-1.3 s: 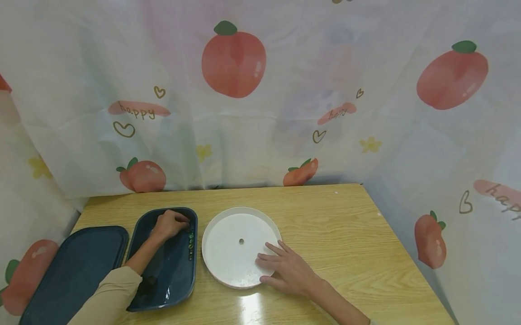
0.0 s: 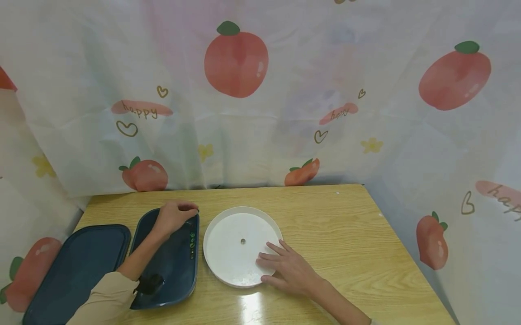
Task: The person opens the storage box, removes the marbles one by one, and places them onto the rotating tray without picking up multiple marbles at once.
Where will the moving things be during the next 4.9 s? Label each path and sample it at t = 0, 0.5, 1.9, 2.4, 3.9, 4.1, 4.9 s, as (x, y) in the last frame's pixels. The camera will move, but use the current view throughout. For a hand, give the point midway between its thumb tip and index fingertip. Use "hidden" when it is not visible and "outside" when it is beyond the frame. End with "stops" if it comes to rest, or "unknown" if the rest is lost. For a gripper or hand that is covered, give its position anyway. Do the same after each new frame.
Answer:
clear amber-tinted glass marble: (197, 210) (228, 215) (243, 234) (244, 234) (239, 238) stops
left hand: (207, 209) (239, 214) (253, 231) (253, 232) (205, 210) (201, 214) (203, 223)

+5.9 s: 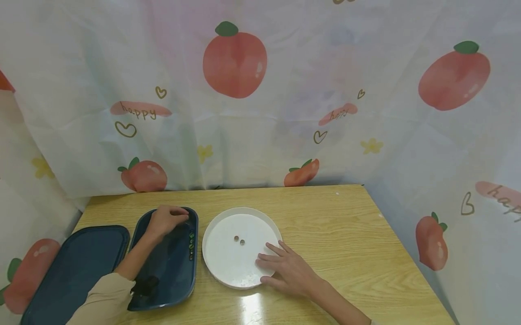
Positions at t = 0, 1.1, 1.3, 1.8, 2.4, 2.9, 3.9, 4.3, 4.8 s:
red glass marble: (187, 217) (229, 214) (234, 216) (240, 225) (241, 232) stops
left hand: (198, 214) (238, 212) (243, 214) (250, 222) (250, 229) (250, 232) (247, 220) (229, 212) (205, 216)

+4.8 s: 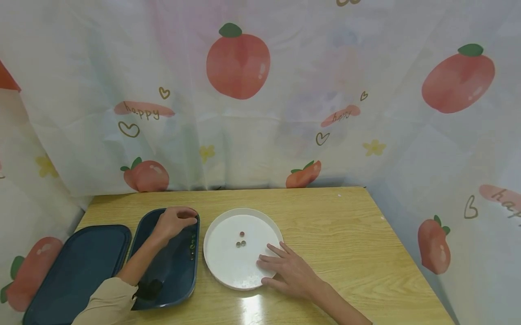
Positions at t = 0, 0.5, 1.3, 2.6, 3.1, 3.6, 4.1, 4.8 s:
blue glass marble: hidden hidden (193, 231) (196, 214) (226, 217) (240, 226) (243, 234) (242, 238)
left hand: (207, 216) (202, 225) (204, 229) (207, 211) (235, 214) (249, 224) (252, 232) (252, 236)

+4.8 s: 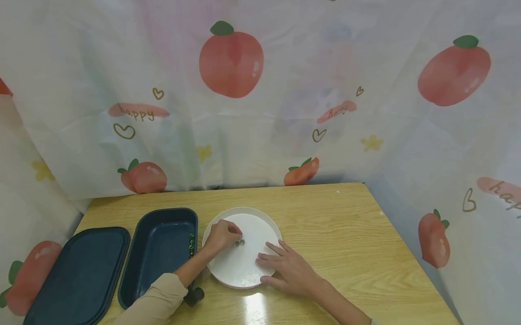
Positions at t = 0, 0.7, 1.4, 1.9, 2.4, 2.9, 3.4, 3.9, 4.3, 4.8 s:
pale green glass marble: (191, 237) (191, 237) (191, 237) (191, 237) (191, 237) (191, 237) (191, 236) (190, 232) (191, 219) (209, 213)
left hand: (250, 235) (250, 236) (248, 230) (236, 216) (207, 215) (202, 228) (201, 233) (200, 229) (200, 216) (219, 211)

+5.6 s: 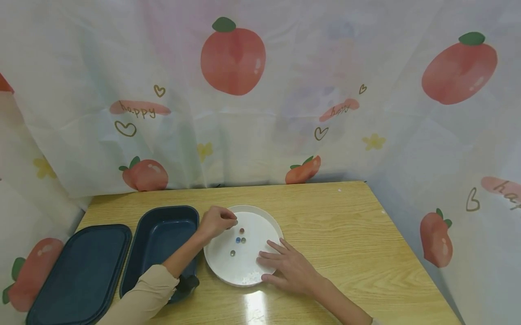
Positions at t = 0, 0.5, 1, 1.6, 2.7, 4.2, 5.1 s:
pale green glass marble: (236, 222) (241, 228) (241, 232) stops
left hand: (245, 220) (250, 225) (251, 230) (250, 232) (249, 230) (204, 222) (202, 235)

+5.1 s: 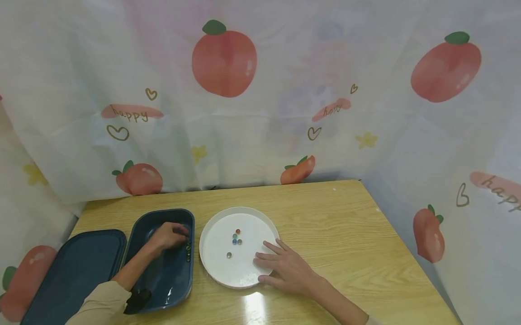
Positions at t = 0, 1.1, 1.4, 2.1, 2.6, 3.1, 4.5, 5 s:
green glass marble: (187, 240) (186, 226) (195, 218) (224, 218) (233, 223) (236, 227) (234, 230) (232, 231)
left hand: (198, 237) (198, 223) (205, 215) (234, 216) (243, 221) (246, 225) (245, 228) (243, 223)

